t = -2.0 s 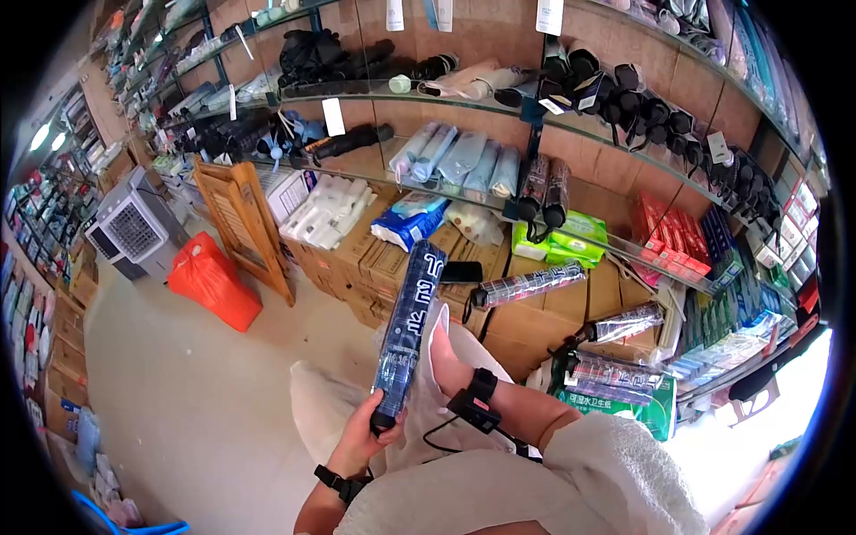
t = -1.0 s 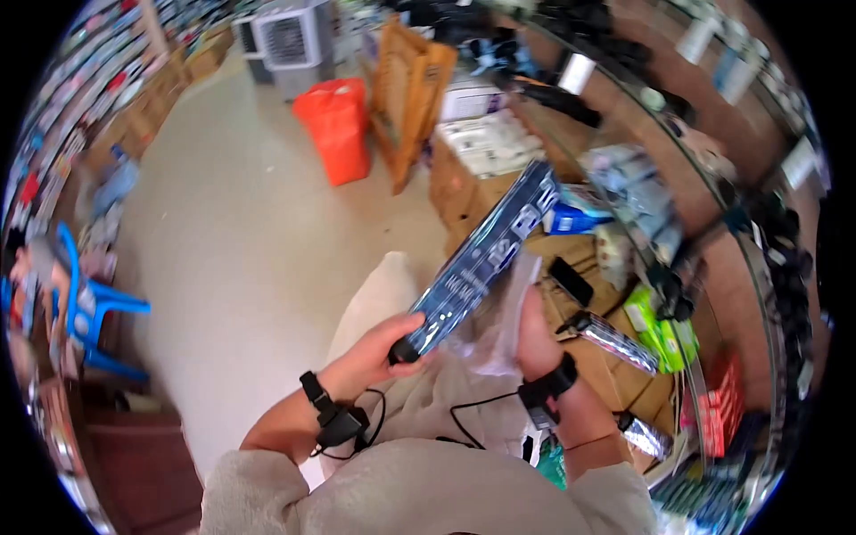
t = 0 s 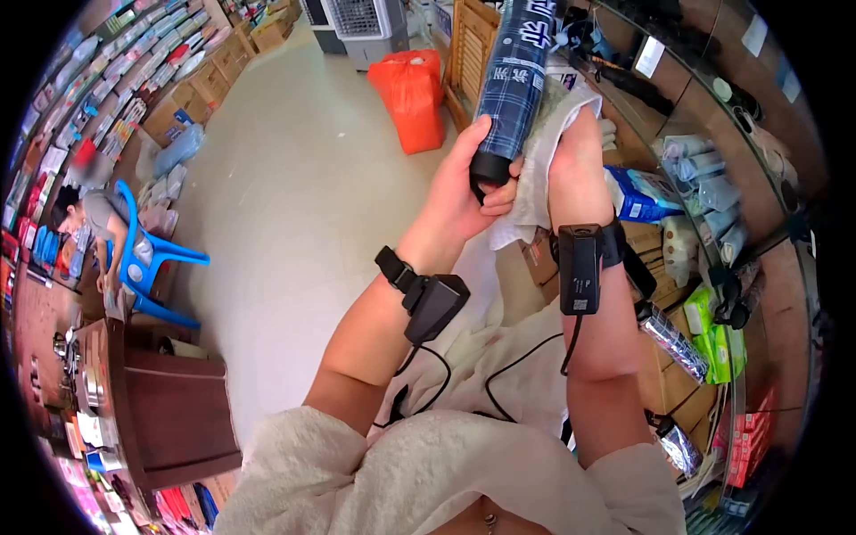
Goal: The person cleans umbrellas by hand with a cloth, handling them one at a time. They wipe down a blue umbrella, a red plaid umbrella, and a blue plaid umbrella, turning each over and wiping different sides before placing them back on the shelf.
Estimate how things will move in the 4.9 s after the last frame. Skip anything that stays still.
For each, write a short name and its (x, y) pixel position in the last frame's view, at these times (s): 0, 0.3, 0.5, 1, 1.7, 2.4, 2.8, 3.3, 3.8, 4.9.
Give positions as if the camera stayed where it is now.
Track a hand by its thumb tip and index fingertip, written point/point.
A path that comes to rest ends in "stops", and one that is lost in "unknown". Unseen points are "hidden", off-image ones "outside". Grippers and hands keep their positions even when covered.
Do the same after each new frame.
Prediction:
blue plaid umbrella in plastic sleeve: (516, 67) (549, 69) (565, 91) (603, 106) (612, 126) (627, 211) (624, 225) (620, 202) (582, 262) (574, 271)
white cleaning cloth: (542, 160) (593, 194) (584, 281) (582, 301) (582, 304) (700, 206) (691, 211) (622, 235) (685, 217) (652, 235)
left hand: (482, 117)/(514, 171) (496, 146)/(539, 180) (503, 182)/(549, 201) (547, 195)/(595, 212) (549, 202)/(591, 225) (532, 262)/(551, 278) (540, 268)/(551, 284) (540, 255)/(552, 276) (493, 285)/(509, 284) (497, 302)/(511, 286)
right hand: (583, 81)/(534, 78) (664, 173)/(614, 143) (644, 266)/(603, 238) (640, 272)/(603, 245) (627, 274)/(594, 248) (733, 199)/(710, 166) (704, 188)/(678, 159) (644, 213)/(629, 194) (674, 220)/(676, 197) (663, 205)/(659, 208)

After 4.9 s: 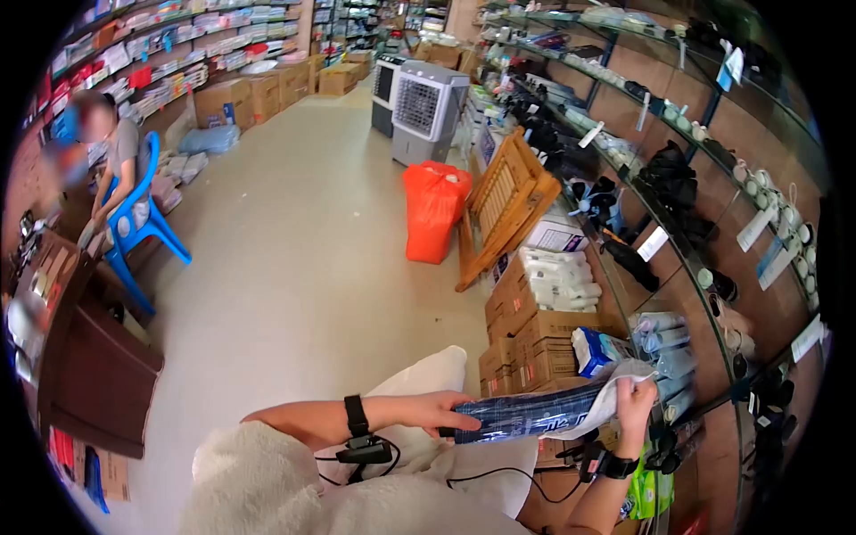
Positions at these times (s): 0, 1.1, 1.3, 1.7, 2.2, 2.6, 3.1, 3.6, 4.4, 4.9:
blue plaid umbrella in plastic sleeve: (542, 412) (579, 376) (580, 355) (588, 366) (599, 366) (590, 383) (592, 404) (597, 372) (547, 403) (561, 404)
white cleaning cloth: (609, 395) (591, 382) (559, 398) (604, 379) (554, 407) (624, 391) (572, 386) (571, 400) (610, 385) (608, 413)
left hand: (478, 422)/(486, 412) (504, 394)/(509, 414) (516, 382)/(525, 401) (534, 408)/(534, 381) (554, 394)/(545, 406) (525, 414)/(525, 387) (529, 423)/(534, 423) (527, 416)/(526, 388) (504, 421)/(508, 400) (511, 430)/(509, 416)
right hand: (624, 374)/(620, 375) (612, 375)/(595, 360) (588, 389)/(581, 372) (630, 356)/(617, 347) (581, 386)/(569, 369) (667, 366)/(654, 350) (648, 389)/(635, 373) (602, 373)/(602, 365) (587, 387)/(598, 380) (619, 376)/(629, 374)

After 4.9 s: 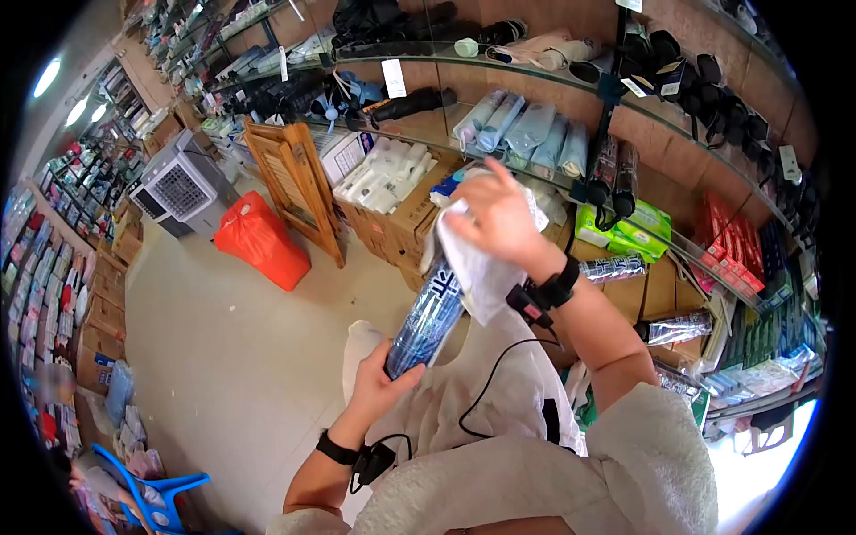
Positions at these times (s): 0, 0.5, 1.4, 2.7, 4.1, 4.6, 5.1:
blue plaid umbrella in plastic sleeve: (439, 297) (442, 254) (419, 250) (361, 296) (333, 302) (336, 297) (371, 287)
white cleaning cloth: (481, 261) (467, 245) (447, 304) (470, 350) (477, 348) (420, 265) (456, 328)
left hand: (421, 365)/(410, 354) (427, 344)/(405, 332) (429, 337)/(399, 309) (308, 241)/(323, 235) (261, 273)/(290, 258) (274, 275)/(288, 268) (279, 283)/(291, 272)
right hand: (448, 225)/(461, 209) (476, 206)/(440, 219) (434, 246)/(410, 265) (425, 330)/(410, 316) (451, 306)/(444, 302) (395, 322)/(396, 293) (445, 291)/(451, 288)

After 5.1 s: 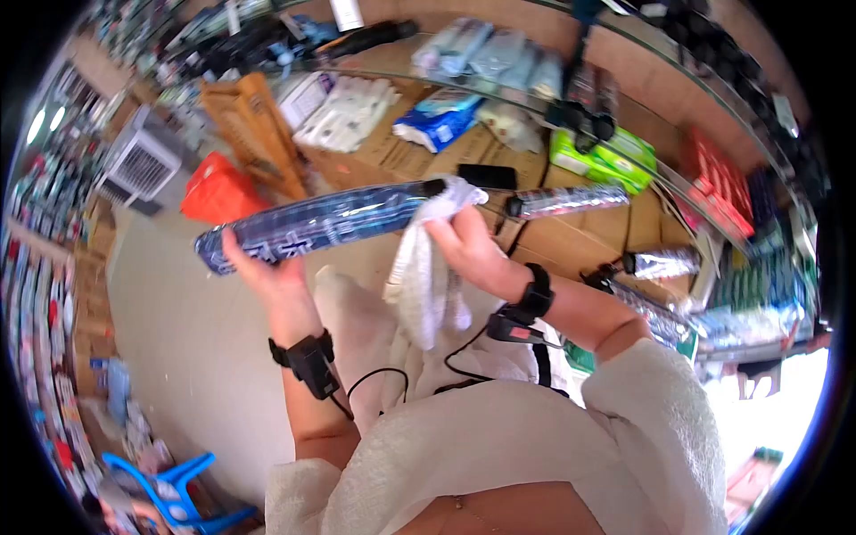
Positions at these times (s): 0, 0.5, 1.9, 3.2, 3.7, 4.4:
blue plaid umbrella in plastic sleeve: (328, 221) (384, 223) (559, 246) (599, 217) stops
white cleaning cloth: (428, 261) (619, 208) (665, 310) stops
left hand: (228, 230)/(242, 216) (312, 181)/(332, 176) (585, 172)/(587, 191) (518, 252)/(523, 257) (538, 250)/(543, 256) (631, 199)/(634, 207)
right hand: (411, 219)/(419, 215) (646, 186)/(646, 170) (598, 321)/(617, 276) (571, 208)/(582, 217) (586, 227)/(596, 235) (576, 276)/(576, 274)

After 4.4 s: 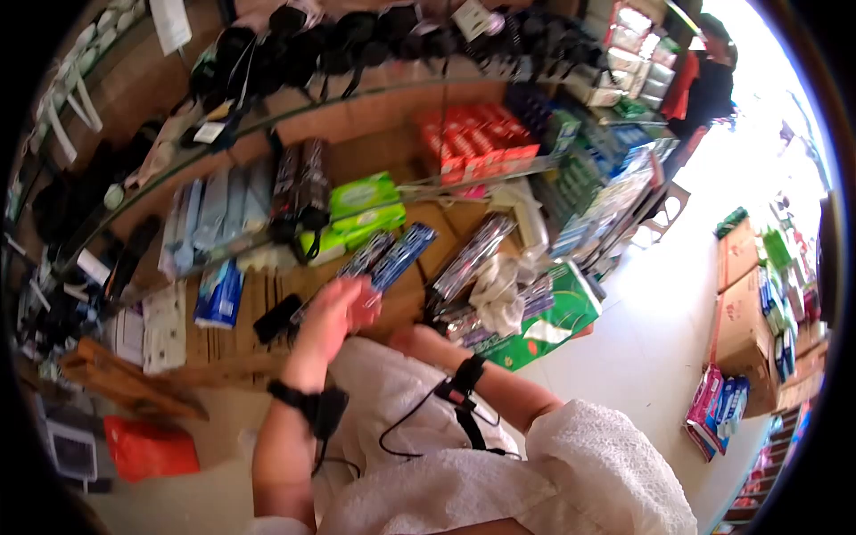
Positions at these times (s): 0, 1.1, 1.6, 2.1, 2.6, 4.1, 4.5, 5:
left hand: (353, 283)/(365, 281) (342, 379)/(351, 379) (347, 375)/(354, 375) (346, 375)/(354, 374) (354, 371)/(362, 370) (25, 208)/(46, 143) (175, 221)/(206, 192) (236, 237)/(262, 224)
right hand: (393, 347)/(394, 342) (352, 411)/(349, 399) (359, 404)/(357, 392) (357, 405)/(360, 392) (371, 400)/(372, 393) (285, 39)/(208, 44) (324, 151)/(285, 146) (342, 195)/(323, 201)

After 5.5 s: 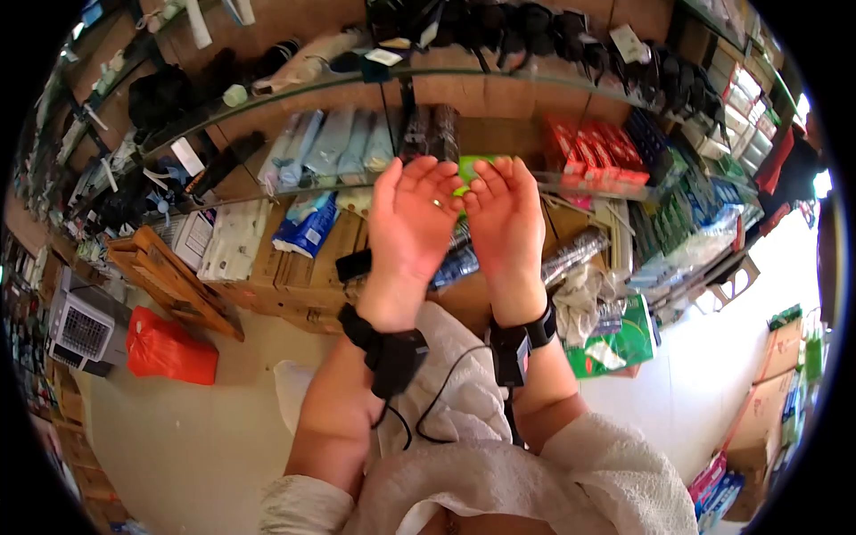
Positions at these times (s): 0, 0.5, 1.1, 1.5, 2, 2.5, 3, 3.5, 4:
white cleaning cloth: (578, 302) (578, 302) (578, 302) (578, 302) (572, 301) (441, 253) (280, 329) (293, 318) (317, 295)
red and black plaid umbrella in plastic sleeve: (571, 255) (571, 255) (561, 271) (461, 294) (368, 329) (348, 339) (293, 387) (303, 375) (293, 323)
left hand: (393, 161)/(429, 159) (357, 282)/(377, 283) (438, 290)/(457, 298) (456, 336)/(457, 328) (373, 379)/(373, 360) (365, 397)/(363, 371) (315, 434)/(296, 406) (322, 420)/(304, 387) (329, 385)/(305, 347)
right hand: (520, 165)/(499, 160) (558, 270)/(555, 278) (553, 277)/(539, 281) (472, 370)/(461, 350) (584, 280)/(592, 275) (457, 255)/(463, 213) (259, 287)/(271, 295) (279, 313)/(282, 291) (317, 243)/(288, 251)

